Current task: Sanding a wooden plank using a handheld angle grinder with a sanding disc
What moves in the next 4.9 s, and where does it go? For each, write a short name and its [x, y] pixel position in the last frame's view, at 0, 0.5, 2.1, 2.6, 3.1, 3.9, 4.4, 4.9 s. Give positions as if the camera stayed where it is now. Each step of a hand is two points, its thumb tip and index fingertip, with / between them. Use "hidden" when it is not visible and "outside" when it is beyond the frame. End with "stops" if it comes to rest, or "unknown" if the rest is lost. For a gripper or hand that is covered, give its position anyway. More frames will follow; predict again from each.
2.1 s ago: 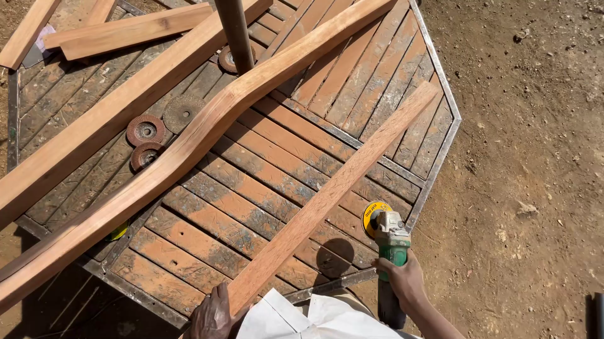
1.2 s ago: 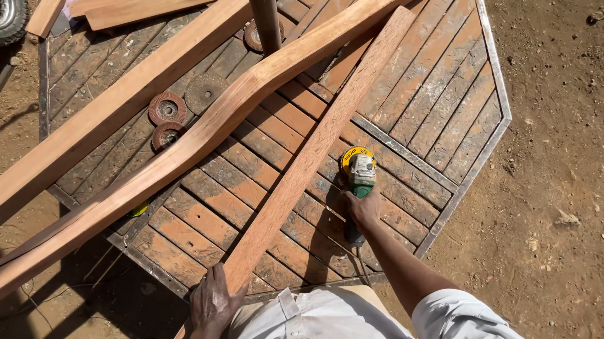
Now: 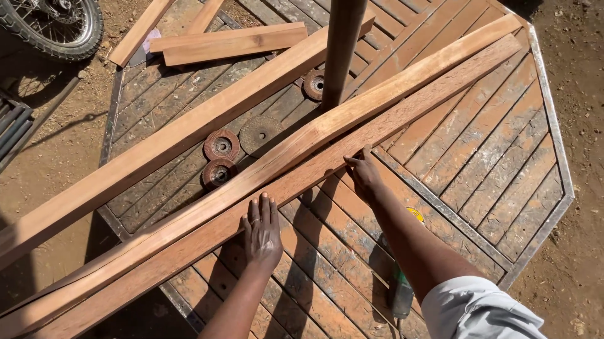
green angle grinder with yellow disc: [404, 275] [404, 275] [404, 275] [404, 275] [404, 275] [404, 275] [404, 275] [417, 267]
reddish speckled straight wooden plank: [294, 183] [298, 173] [276, 196] stops
light straight wooden plank: [175, 137] [175, 137] [189, 221] [197, 291] [315, 304] [349, 238] [336, 250] [357, 230]
left hand: [272, 234]/[272, 201] [268, 216]/[270, 201] unknown
right hand: [343, 158]/[359, 143] [311, 162]/[342, 150] [237, 197]/[224, 208] [193, 325]/[201, 310] outside [327, 264]/[335, 264] [375, 291]/[393, 286] [399, 294]/[428, 283]

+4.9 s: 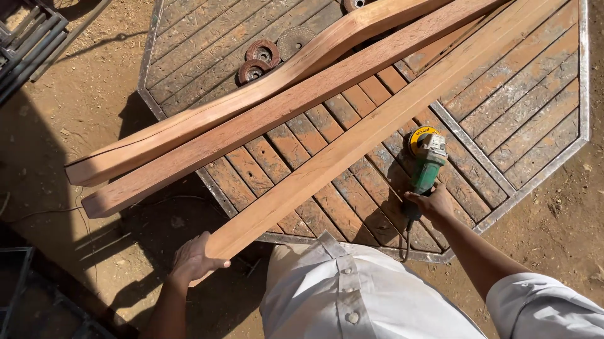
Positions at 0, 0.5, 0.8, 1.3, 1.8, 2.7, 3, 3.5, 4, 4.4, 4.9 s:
green angle grinder with yellow disc: [426, 171] [431, 178] [443, 199] [485, 222] [475, 239] [459, 246] [438, 255] [393, 241] [383, 248] [394, 249] [429, 217]
light straight wooden plank: [377, 127] [386, 122] [393, 117] [400, 122] [401, 119] [427, 112] [421, 116] [432, 121] stops
left hand: [229, 264]/[209, 235] [212, 251]/[174, 253] [171, 261]/[175, 284] [215, 246]/[231, 282] [203, 248]/[226, 260] [254, 239]/[249, 240] [272, 251]/[245, 249] [357, 308]/[349, 293] [335, 318]/[325, 323] [362, 308]/[347, 308] [317, 296]/[312, 298]
right hand: [406, 193]/[432, 190] [416, 197]/[419, 195] [429, 204]/[431, 207] [466, 235]/[474, 225] [456, 244]/[466, 232] [439, 243]/[445, 241] [417, 268]/[422, 255] [387, 226]/[388, 225] [369, 241]/[378, 236] [373, 248]/[391, 245] [406, 225]/[416, 226]

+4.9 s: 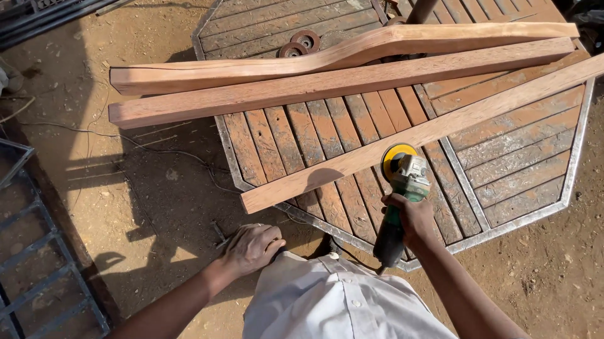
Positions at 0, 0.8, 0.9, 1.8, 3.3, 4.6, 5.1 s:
green angle grinder with yellow disc: [402, 201] [351, 200] [321, 209] [373, 189] [309, 199] [373, 205] [320, 206]
light straight wooden plank: [442, 127] [425, 130] stops
left hand: [282, 240]/[276, 241] [220, 189]/[245, 190] [213, 189]/[243, 191] [209, 188]/[245, 191] [202, 176]/[232, 187] stops
right hand: [380, 198]/[389, 204] [339, 208]/[349, 204] [314, 222]/[322, 207] [359, 191]/[374, 192] [298, 210]/[314, 202] [356, 209]/[368, 210] [310, 216]/[325, 208]

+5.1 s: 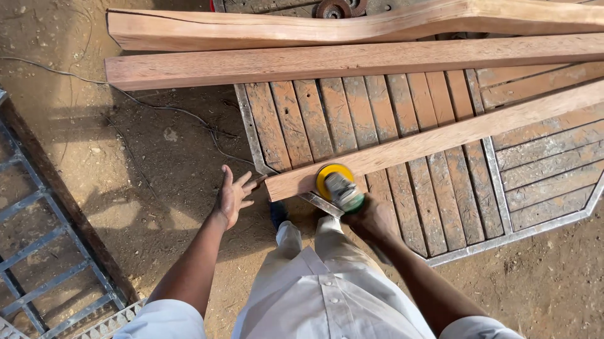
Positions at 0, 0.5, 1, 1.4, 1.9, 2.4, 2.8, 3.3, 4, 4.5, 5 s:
green angle grinder with yellow disc: [353, 205] [448, 185] [408, 189] [432, 188] [400, 188] [368, 207] [405, 203] [423, 195] [483, 182] [372, 186] [475, 177]
light straight wooden plank: [477, 129] [494, 124] [477, 134] [458, 140] [420, 152] [424, 150] [424, 150] [423, 149] [371, 168] [371, 166] [364, 169]
left hand: [222, 163]/[251, 171] [300, 202]/[287, 161] [266, 218]/[259, 194] [241, 235]/[230, 208] [201, 244]/[190, 216] [207, 242]/[197, 207] [201, 240]/[195, 208] [300, 208]/[291, 183] [227, 232]/[221, 203] [254, 221]/[245, 196] [254, 220]/[239, 190]
right hand: [342, 216]/[356, 207] [430, 186]/[443, 189] [391, 195]/[405, 193] [415, 193]/[428, 194] [385, 198]/[397, 190] [365, 220]/[376, 209] [391, 214]/[405, 205] [406, 201]/[418, 197] [464, 180]/[475, 185] [369, 200]/[380, 186] [458, 180]/[469, 182]

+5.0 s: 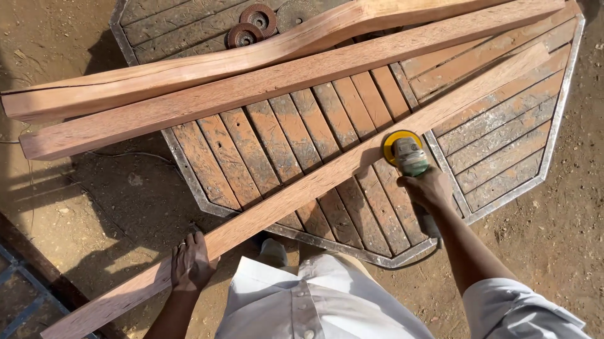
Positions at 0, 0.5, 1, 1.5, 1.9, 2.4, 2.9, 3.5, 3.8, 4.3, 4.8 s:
green angle grinder with yellow disc: [415, 175] [356, 204] [392, 190] [374, 197] [407, 181] [396, 173] [366, 190] [527, 138] [476, 148] [496, 123] [445, 138]
light straight wooden plank: [319, 182] [315, 182] [312, 184] [273, 210] [274, 214] [274, 212] [275, 212] [278, 212] [288, 205] stops
left hand: [217, 258]/[196, 232] [217, 256]/[196, 231] [268, 228]/[260, 203] [202, 268]/[192, 240] [231, 253]/[217, 229] [236, 253]/[221, 225] [258, 238]/[240, 209] [277, 227]/[266, 201] [329, 196]/[307, 175] [319, 202]/[305, 179] [319, 203]/[307, 179]
right hand: [399, 181]/[412, 180] [345, 220]/[354, 202] [375, 201]/[392, 194] [363, 210]/[374, 201] [394, 192]/[409, 186] [384, 187]/[399, 179] [365, 206]/[377, 198] [504, 134]/[516, 141] [467, 163]/[473, 155] [481, 131]/[491, 132] [439, 155]/[448, 139]

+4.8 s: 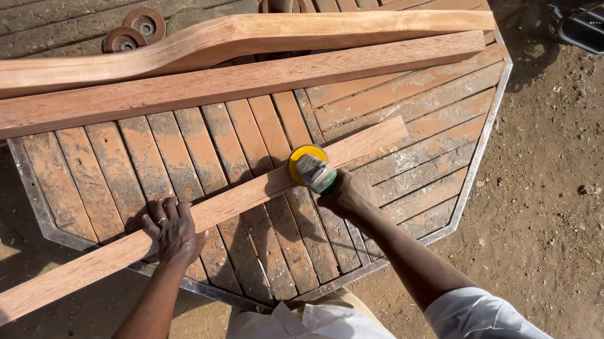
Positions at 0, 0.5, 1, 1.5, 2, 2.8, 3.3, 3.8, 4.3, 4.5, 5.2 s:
green angle grinder with yellow disc: [327, 182] [435, 155] [317, 188] [458, 161] [290, 213] [457, 228] [418, 212] [245, 242] [441, 205] [344, 216] [458, 215]
light straight wooden plank: [146, 241] [151, 242] [150, 240] [151, 242] [147, 239] [220, 227] [233, 226] [212, 231] [220, 232] [225, 222] [221, 223]
left hand: [199, 237]/[184, 209] [203, 240]/[186, 211] [199, 240]/[182, 212] [199, 239]/[183, 213] [197, 239]/[181, 213] [285, 220]/[273, 188] [197, 260]/[172, 227] [133, 280]/[113, 255] [134, 281]/[114, 254] [135, 280]/[109, 248] [135, 279]/[99, 249]
right hand: [315, 201]/[334, 182] [417, 150]/[424, 153] [309, 207]/[330, 186] [439, 160]/[454, 168] [295, 231]/[303, 212] [437, 225]/[442, 229] [397, 217]/[411, 214] [255, 265]/[261, 242] [420, 206]/[440, 211] [334, 232]/[348, 222] [439, 213]/[450, 216]

